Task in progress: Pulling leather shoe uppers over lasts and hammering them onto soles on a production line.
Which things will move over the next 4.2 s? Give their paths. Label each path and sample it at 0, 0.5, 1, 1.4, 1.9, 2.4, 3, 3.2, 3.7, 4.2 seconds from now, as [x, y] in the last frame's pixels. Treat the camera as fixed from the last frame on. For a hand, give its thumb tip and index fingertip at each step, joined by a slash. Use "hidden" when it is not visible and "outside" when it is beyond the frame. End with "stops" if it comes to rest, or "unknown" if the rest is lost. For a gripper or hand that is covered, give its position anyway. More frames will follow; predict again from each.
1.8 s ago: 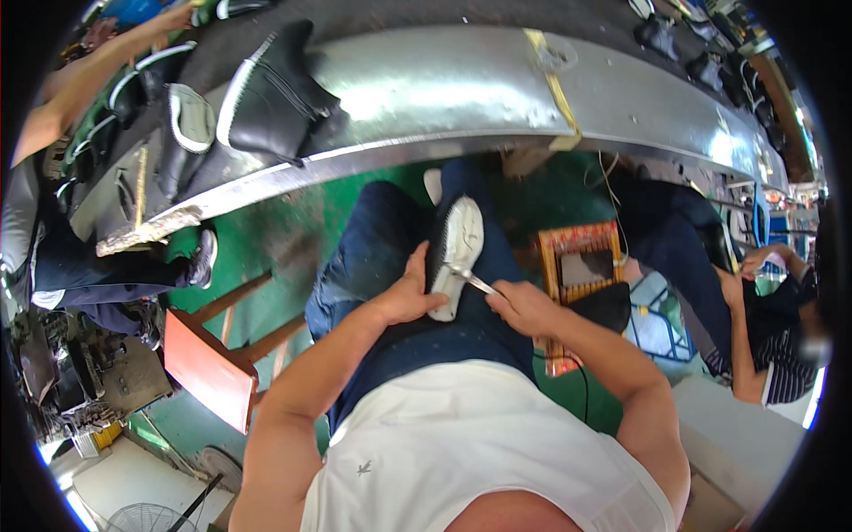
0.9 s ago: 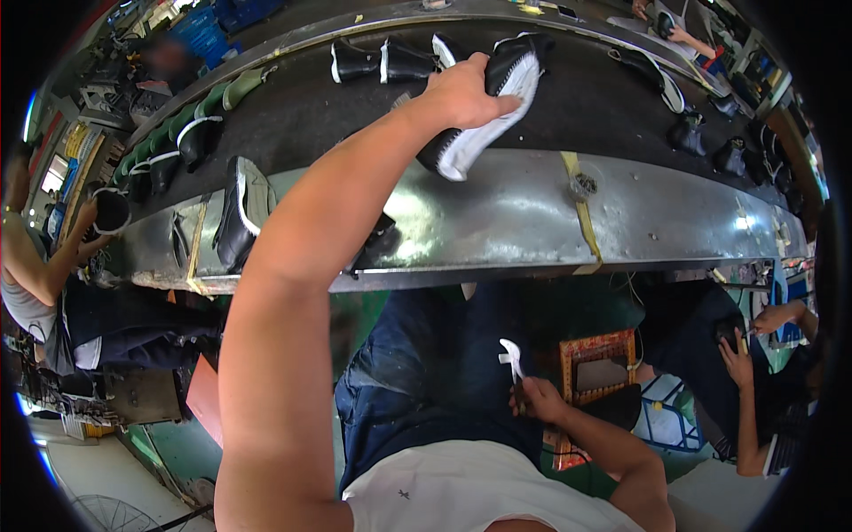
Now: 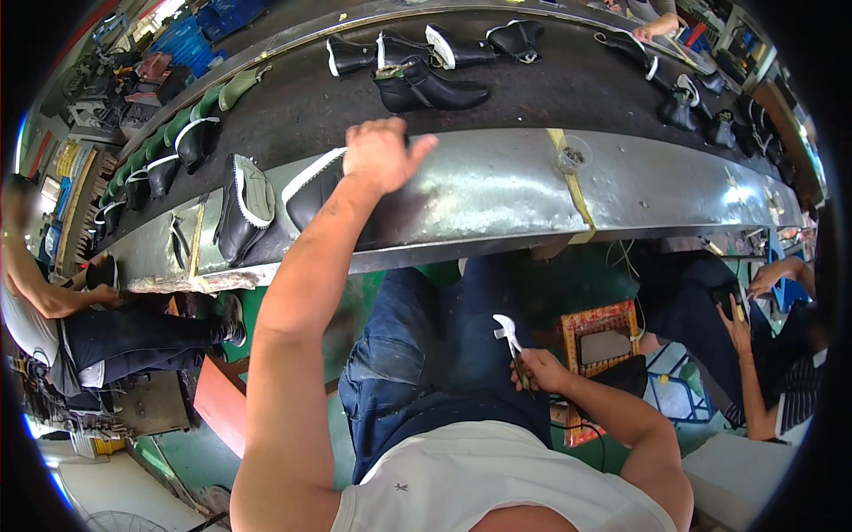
metal lasting pliers: [514, 346] [523, 348] [523, 343] [540, 342] [492, 366] [477, 345] [470, 304] [481, 310] [498, 310] [511, 349]
black ankle boot on last: [317, 190] [340, 233] [405, 322] [468, 376] [445, 367] [440, 369] [460, 368] [465, 375] [481, 369] [464, 354]
left hand: [427, 146]/[396, 134] [374, 267]/[329, 217] [402, 389]/[359, 326] [501, 371]/[487, 315] [449, 335]/[435, 291] [439, 328]/[442, 303] [454, 395]/[456, 349] [468, 408]/[456, 349] [473, 398]/[458, 342] [446, 361]/[439, 340]
right hand: [525, 349]/[514, 367] [532, 353]/[519, 370] [531, 348]/[517, 367] [548, 341]/[527, 357] [500, 397]/[493, 383] [482, 370]/[487, 369] [476, 324]/[465, 335] [480, 335]/[464, 343] [483, 333]/[485, 333] [505, 370]/[504, 365]

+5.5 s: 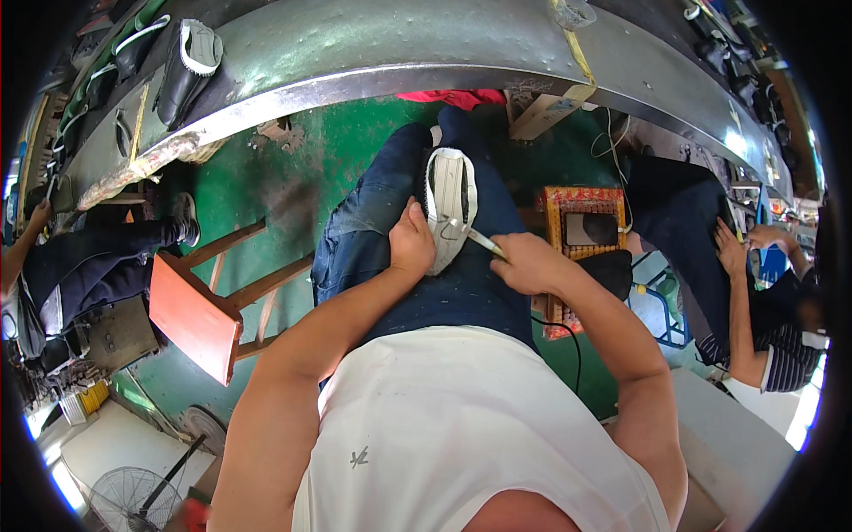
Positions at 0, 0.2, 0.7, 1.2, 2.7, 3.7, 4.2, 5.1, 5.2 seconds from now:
metal lasting pliers: [479, 239] [469, 231] [490, 223] [478, 208] [473, 241] [464, 200] [442, 199] [527, 210] [533, 219]
black ankle boot on last: [450, 209] [451, 207] [462, 196] [455, 199] [422, 226] [414, 223] [407, 223] [432, 178] [424, 190]
left hand: [413, 201]/[411, 197] [420, 204]/[411, 191] [450, 223]/[458, 190] [443, 239]/[452, 209] [385, 247]/[392, 197] [388, 245]/[394, 196] [386, 250]/[393, 200] [408, 222]/[417, 174] [430, 208]/[427, 163]
right hand: [488, 266]/[493, 254] [486, 253]/[492, 237] [503, 252]/[514, 252] [486, 219]/[499, 226] [514, 263]/[511, 249] [504, 193]/[493, 157] [478, 189]/[469, 160] [519, 238]/[519, 240] [520, 247]/[519, 242]

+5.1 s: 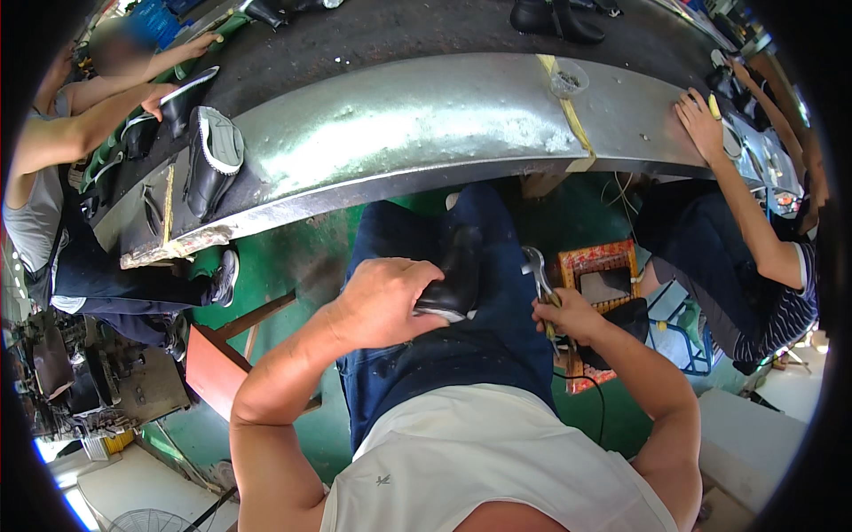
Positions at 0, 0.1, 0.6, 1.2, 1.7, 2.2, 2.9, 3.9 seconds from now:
metal lasting pliers: [541, 282] [546, 290] [521, 298] [507, 295] [507, 286] [487, 299] [488, 272] [491, 247]
black ankle boot on last: [450, 277] [443, 293] [470, 279] [477, 284] [481, 280] [467, 271] [473, 270] [479, 273]
left hand: [431, 317]/[436, 275] [450, 307]/[444, 268] [468, 288]/[454, 260] [467, 302]/[458, 305] [470, 297]/[464, 286] [463, 279]/[446, 252] [464, 276]/[445, 245] [470, 282]/[478, 252]
right hand: [535, 310]/[535, 310] [536, 318]/[535, 312] [528, 329]/[526, 328] [533, 320]/[526, 299] [528, 309]/[544, 306] [490, 321]/[501, 319] [491, 296]/[495, 303] [496, 251]/[508, 274]

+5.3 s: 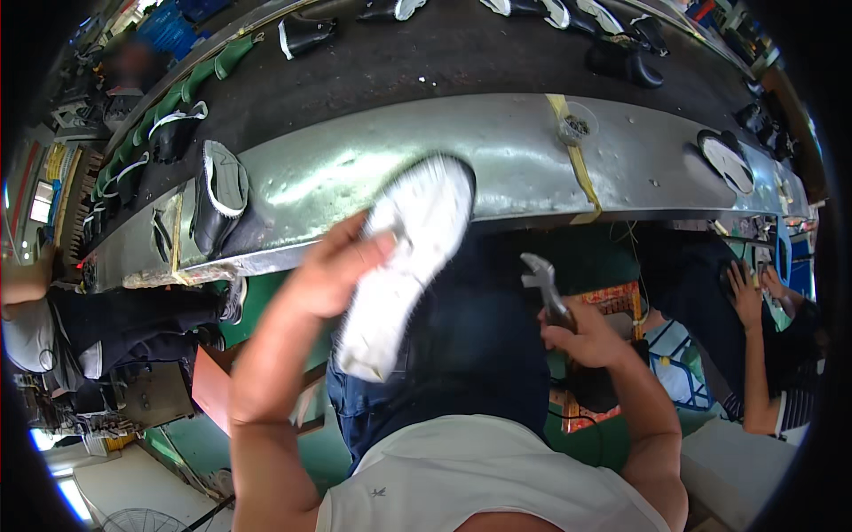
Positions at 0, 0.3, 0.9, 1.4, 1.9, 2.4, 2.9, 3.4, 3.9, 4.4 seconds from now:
metal lasting pliers: [549, 293] [552, 131] [426, 13] [444, 8] [438, 6] [405, 40] [515, 363] [515, 335] [482, 335] [475, 324]
black ankle boot on last: [403, 259] [320, 27] [301, 82] stops
black ankle boot on last: [390, 8] [390, 8] outside outside outside [297, 16] [441, 344] [450, 344] [444, 353] [445, 350]
black ankle boot on last: [306, 35] [306, 35] [317, 31] [342, 19] [256, 151] [271, 169] stops
left hand: [391, 237]/[405, 218] [356, 53]/[356, 17] [295, 35]/[283, 48] [329, 5]/[329, 18] [224, 179]/[226, 190] [373, 192]/[261, 148] [450, 334]/[409, 280] [463, 299]/[451, 271] [439, 307]/[442, 282] [441, 299]/[443, 279]
right hand: [546, 328]/[542, 322] [562, 165]/[564, 157] [447, 27]/[448, 26] [459, 21]/[463, 25] [441, 22]/[449, 25] [399, 56]/[397, 95] [522, 387]/[516, 385] [508, 357]/[504, 354] [482, 371]/[475, 367] [478, 350]/[482, 353]

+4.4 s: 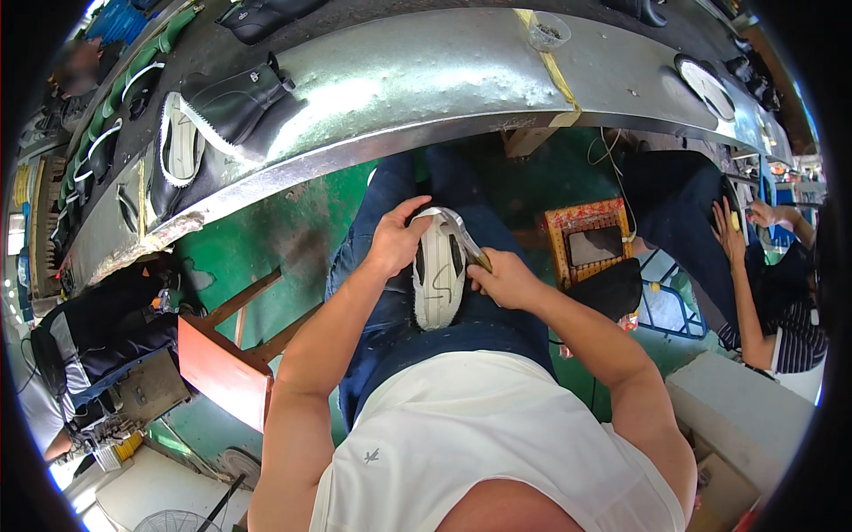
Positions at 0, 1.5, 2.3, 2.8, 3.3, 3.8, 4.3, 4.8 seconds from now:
metal lasting pliers: [466, 242] [474, 225] [454, 278] [473, 276] [468, 259] [462, 232] [480, 263] [526, 263]
black ankle boot on last: [438, 269] [444, 270] [445, 264] [446, 254] [449, 254] [451, 255] [454, 254] [434, 252]
left hand: [427, 218]/[427, 199] [428, 298]/[422, 244] [426, 279]/[415, 254] [411, 250]/[410, 241] [431, 260]/[417, 233] [447, 270]/[447, 235] [444, 296]/[415, 241] [453, 198]/[434, 183]
right hand: [472, 269]/[476, 273] [473, 276]/[477, 252] [483, 300]/[496, 293] [487, 299]/[490, 286] [488, 283]/[494, 272] [473, 239]/[484, 243] [486, 281]/[494, 284] [518, 292]/[515, 285]

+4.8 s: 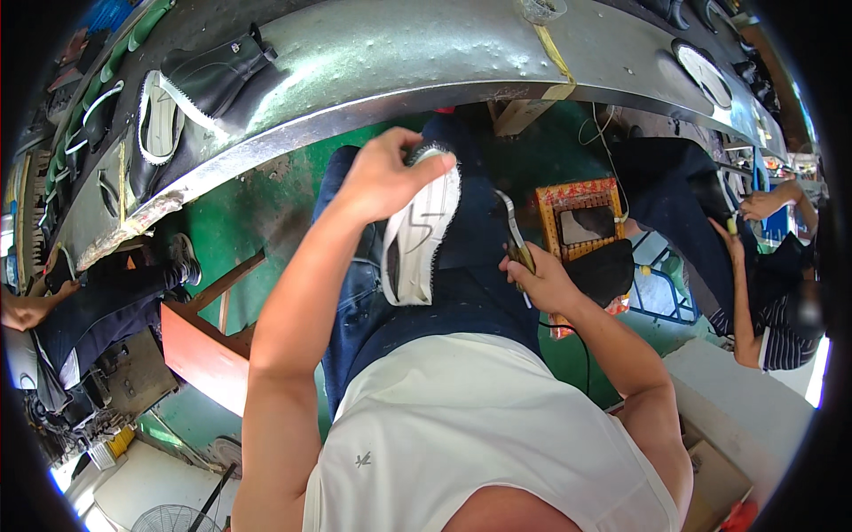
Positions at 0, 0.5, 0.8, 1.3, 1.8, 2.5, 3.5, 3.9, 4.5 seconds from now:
metal lasting pliers: [516, 239] [477, 247] [460, 243] [478, 219] [486, 197] [464, 223] [484, 216] [487, 213] [477, 215]
black ankle boot on last: [419, 226] [452, 235] [437, 226] [449, 219] [451, 212] [450, 219] outside outside outside
black ankle boot on last: [213, 77] [213, 77] [213, 77] [213, 77] [213, 77] [213, 77] [213, 77] [213, 77] [235, 69]
left hand: [440, 169]/[419, 155] [418, 229]/[426, 217] [410, 226]/[413, 214] [440, 226]/[417, 195] [444, 227]/[446, 191] [448, 239]/[411, 191] outside outside [235, 24]/[219, 27]
right hand: [508, 270]/[504, 263] [502, 275]/[502, 255] [472, 272]/[481, 267] [486, 238]/[495, 237] [482, 212]/[486, 231] [473, 233]/[482, 241] [490, 219]/[481, 242] [492, 217]/[482, 240] [481, 219]/[473, 241]

